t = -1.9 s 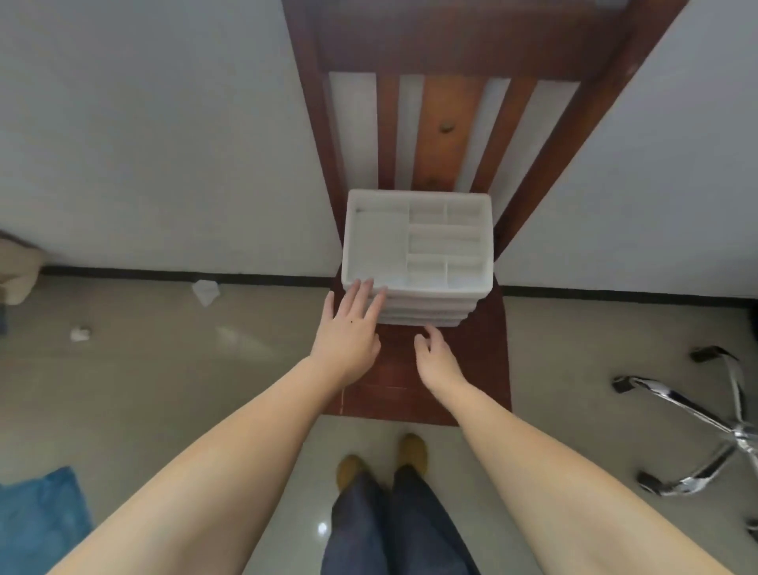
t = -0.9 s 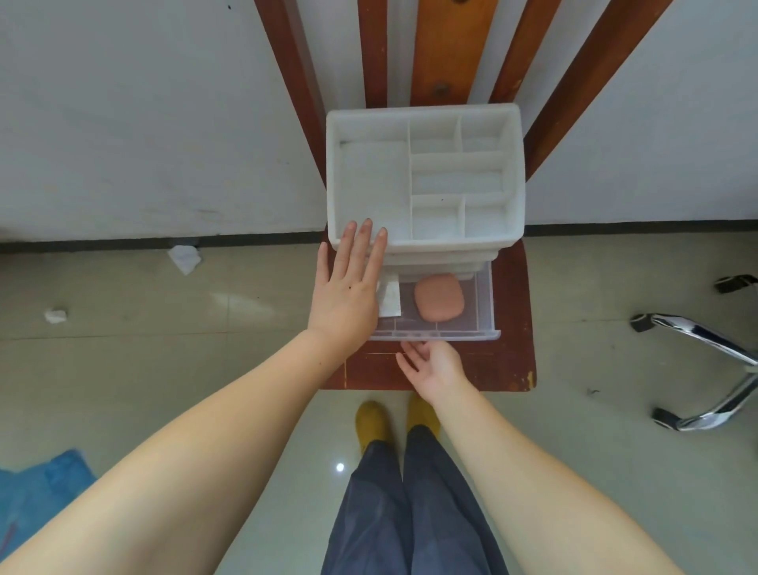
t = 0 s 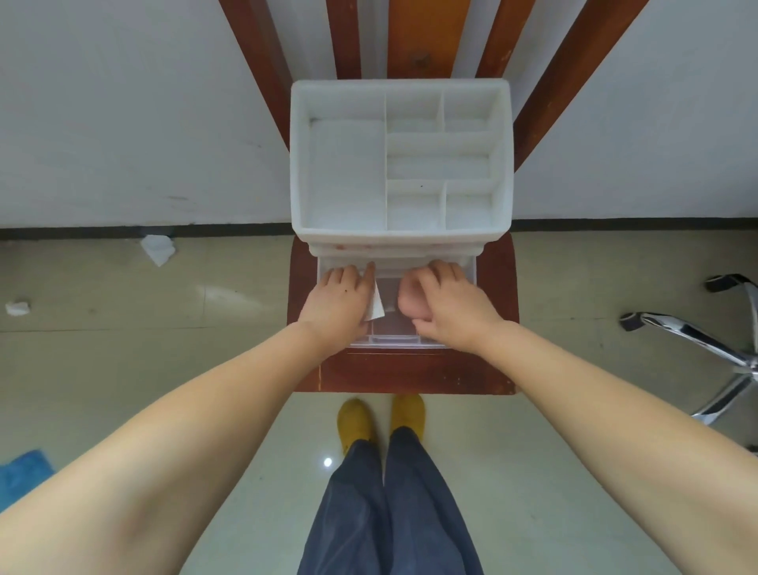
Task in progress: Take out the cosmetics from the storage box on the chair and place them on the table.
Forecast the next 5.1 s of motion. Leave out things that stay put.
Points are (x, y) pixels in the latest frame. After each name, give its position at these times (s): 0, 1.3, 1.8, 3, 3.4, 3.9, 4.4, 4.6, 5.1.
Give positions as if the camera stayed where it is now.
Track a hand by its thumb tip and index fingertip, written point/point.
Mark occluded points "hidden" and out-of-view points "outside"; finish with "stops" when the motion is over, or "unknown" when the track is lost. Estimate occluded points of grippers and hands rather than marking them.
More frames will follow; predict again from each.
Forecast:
rounded pink compact: (417, 296) (336, 283) outside hidden hidden hidden hidden hidden hidden
square silver compact: (370, 301) (275, 311) outside hidden hidden hidden hidden hidden hidden
left hand: (365, 314)/(370, 256) (285, 339)/(258, 275) outside unknown
right hand: (416, 320)/(414, 272) (340, 317)/(321, 232) outside unknown

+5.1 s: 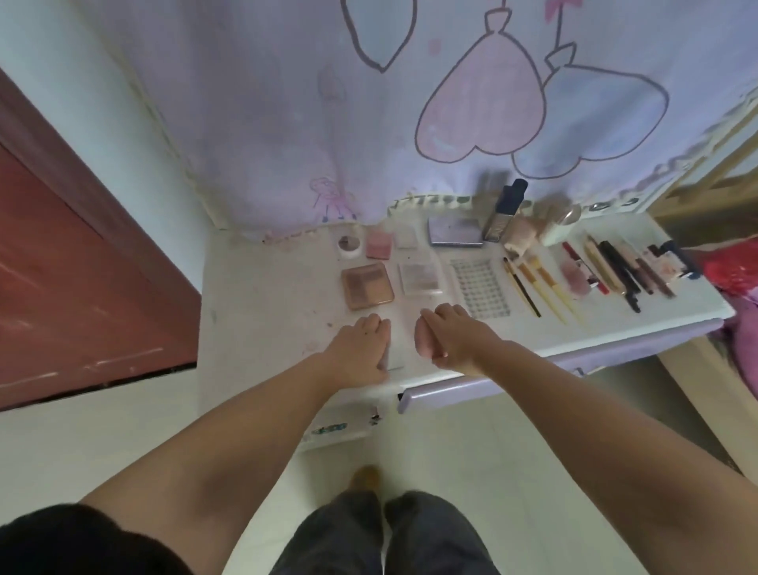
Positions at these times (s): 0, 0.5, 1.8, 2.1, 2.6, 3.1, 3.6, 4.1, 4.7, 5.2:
rounded pink compact: (428, 338) (429, 323) hidden hidden hidden hidden hidden hidden hidden hidden
square silver compact: (386, 350) (388, 327) hidden hidden hidden hidden hidden hidden hidden hidden
left hand: (379, 366)/(381, 342) (404, 342)/(401, 296) unknown
right hand: (434, 357)/(424, 306) (425, 327)/(424, 285) unknown

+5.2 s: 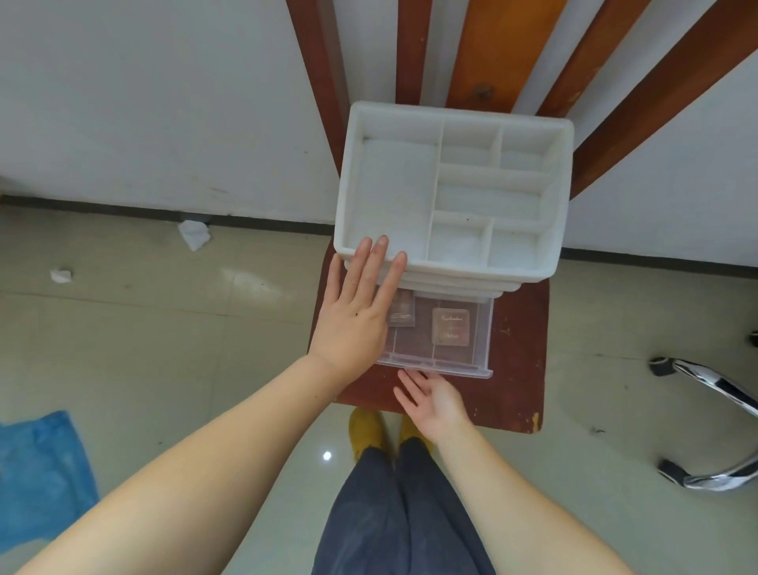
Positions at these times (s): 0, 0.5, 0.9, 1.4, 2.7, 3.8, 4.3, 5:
black nine-pan eyeshadow palette: (399, 308) (407, 311) (401, 322) (390, 406) (194, 497) hidden hidden hidden
small clear four-pan eyeshadow palette: (451, 327) (449, 325) (445, 329) (425, 421) (216, 521) hidden hidden hidden
left hand: (375, 303)/(395, 249) (397, 327)/(413, 286) (388, 332)/(400, 278) (376, 432)/(386, 376) (214, 532)/(152, 452) unknown
right hand: (421, 382)/(415, 368) (449, 344)/(440, 311) (452, 341)/(442, 304) (424, 440)/(426, 394) (273, 476)/(206, 405) unknown

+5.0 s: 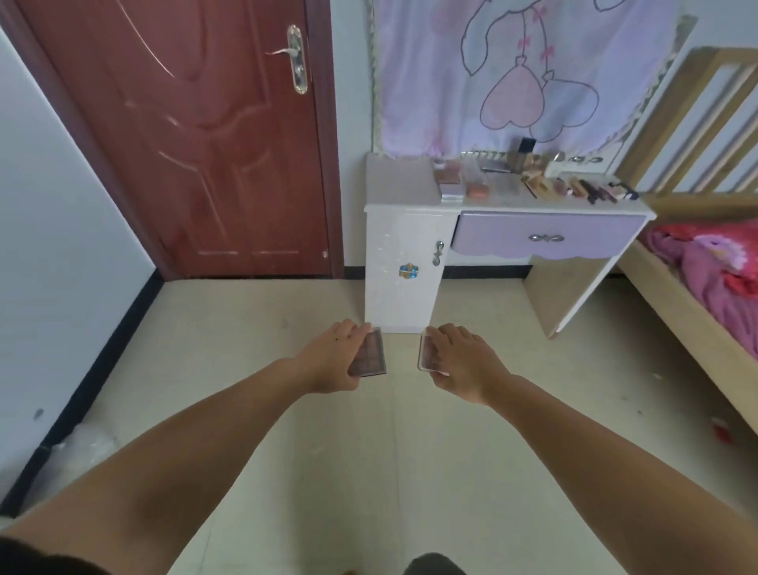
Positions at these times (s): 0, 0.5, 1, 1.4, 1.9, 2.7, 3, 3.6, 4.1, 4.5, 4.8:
black nine-pan eyeshadow palette: (368, 353) (397, 222) (395, 187) (397, 187) (398, 158) (382, 151) (385, 163) stops
small clear four-pan eyeshadow palette: (431, 353) (436, 217) (418, 179) (417, 178) (419, 178) (420, 178) (420, 178) (420, 178) (419, 178) (409, 156) (407, 148)
left hand: (361, 372)/(370, 320) (393, 230)/(394, 200) (393, 186)/(394, 169) (394, 183)/(398, 171) (398, 155)/(399, 140) (378, 139)/(392, 147) (377, 155)/(383, 156) (372, 160)/(382, 160) (381, 168)/(385, 167) (404, 151)/(414, 162) (402, 143)/(412, 152)
right hand: (431, 370)/(427, 327) (437, 227)/(433, 205) (418, 184)/(417, 171) (416, 182)/(416, 172) (398, 154)/(401, 150) (391, 136)/(388, 135) (391, 136)/(389, 140) (386, 139)/(383, 142) (417, 184)/(418, 179) (406, 159)/(407, 156) (406, 151)/(406, 150)

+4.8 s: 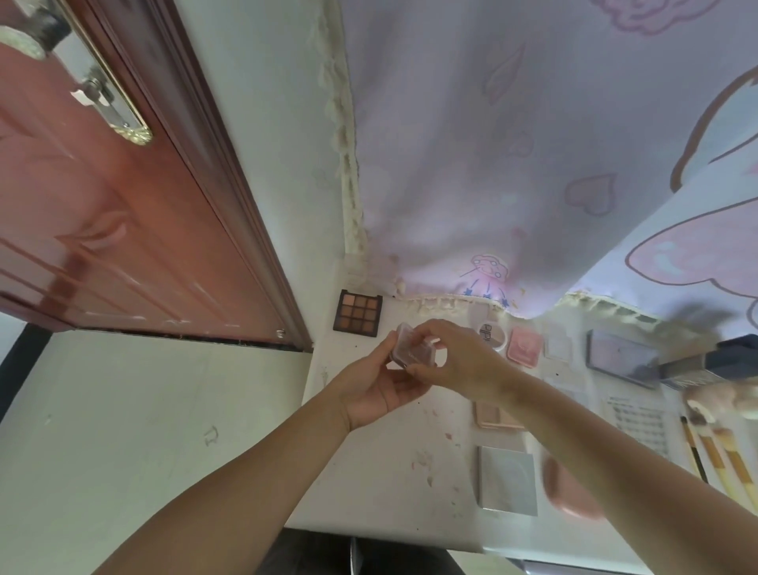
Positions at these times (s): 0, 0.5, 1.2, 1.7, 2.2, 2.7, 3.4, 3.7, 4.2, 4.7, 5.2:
small clear four-pan eyeshadow palette: (413, 349) (410, 346) (398, 317) stops
small round white concealer pot: (490, 337) (490, 337) (490, 337) (483, 336) (459, 344) (443, 348) (442, 319) (445, 317) (437, 310) stops
round clear lid with black lettering: (491, 334) (491, 334) (491, 334) (484, 333) (466, 340) (471, 333) (468, 321) (469, 316) stops
small pink blush compact: (523, 346) (523, 346) (523, 346) (523, 346) (523, 346) (523, 346) (523, 346) (521, 346) (517, 344) (433, 344) (339, 370)
left hand: (401, 331)/(425, 346) (397, 334)/(421, 344) (384, 339)/(394, 345) (465, 333)/(475, 331) (449, 320)/(472, 339) (439, 325)/(454, 344) (448, 327)/(447, 299) (440, 325)/(446, 294) (469, 346)/(466, 326) (428, 323)/(446, 342) (325, 361)/(335, 355)
right hand: (407, 366)/(410, 341) (434, 292)/(429, 300) (438, 270)/(434, 271) (476, 341)/(478, 324) (460, 357)/(449, 320) (454, 346)/(450, 321) (464, 329)/(470, 301) (472, 324)/(476, 295) (506, 352)/(513, 332) (435, 352)/(431, 327) (347, 319)/(348, 331)

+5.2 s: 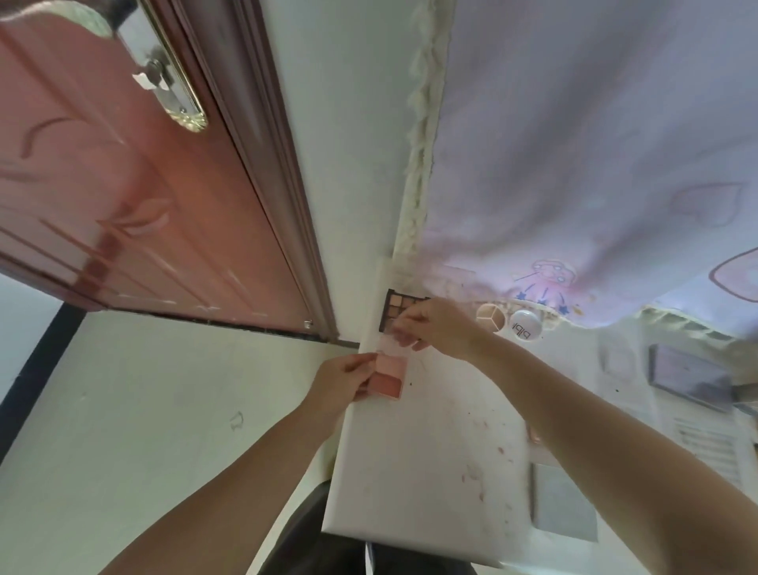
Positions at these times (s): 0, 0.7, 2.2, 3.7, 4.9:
square silver compact: (564, 503) (564, 503) (564, 503) (530, 442) (523, 436)
rose-gold four-pan contour palette: (538, 439) (554, 415) (429, 392) (440, 402) (440, 402)
left hand: (372, 365)/(381, 358) (451, 394)/(470, 394) (410, 401)/(429, 415) (519, 438)/(533, 446) (510, 427)/(541, 440)
right hand: (398, 323)/(396, 334) (536, 390)/(528, 377) (443, 319)/(452, 335) (530, 490)/(537, 448) (535, 348)/(575, 377)

